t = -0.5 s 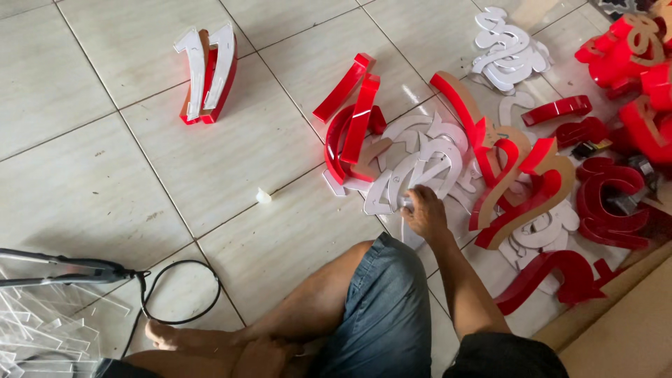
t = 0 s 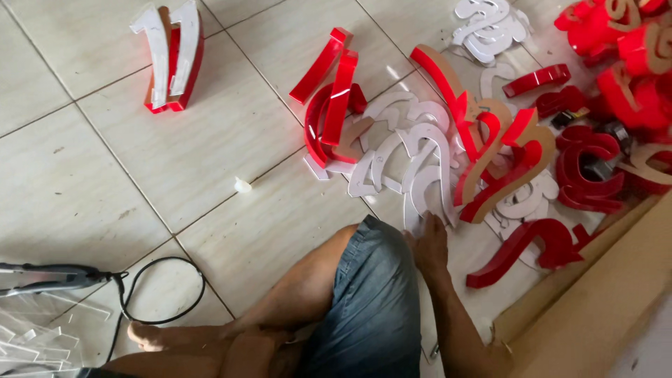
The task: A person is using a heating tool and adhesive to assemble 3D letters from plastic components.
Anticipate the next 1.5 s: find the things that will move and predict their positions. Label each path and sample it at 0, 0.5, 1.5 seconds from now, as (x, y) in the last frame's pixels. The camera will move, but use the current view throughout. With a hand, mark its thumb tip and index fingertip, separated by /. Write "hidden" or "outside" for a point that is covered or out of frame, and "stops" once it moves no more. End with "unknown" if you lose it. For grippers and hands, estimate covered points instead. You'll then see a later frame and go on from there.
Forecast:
right hand: (408, 232)/(425, 211) (426, 252)/(444, 227) (441, 269)/(442, 258)

